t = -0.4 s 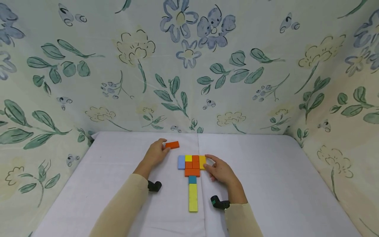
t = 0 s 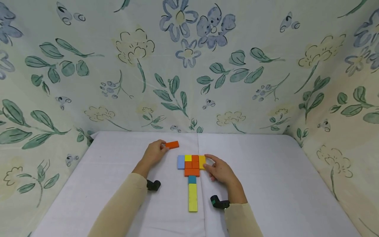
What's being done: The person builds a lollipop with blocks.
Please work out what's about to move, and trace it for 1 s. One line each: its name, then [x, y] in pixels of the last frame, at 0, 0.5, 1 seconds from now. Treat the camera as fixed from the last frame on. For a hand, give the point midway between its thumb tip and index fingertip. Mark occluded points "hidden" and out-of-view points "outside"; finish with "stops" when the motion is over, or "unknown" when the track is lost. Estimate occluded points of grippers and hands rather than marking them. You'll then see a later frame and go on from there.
orange-red rectangular block: [172, 145] [177, 146] [190, 150]
left hand: [169, 146] [175, 148] [187, 150]

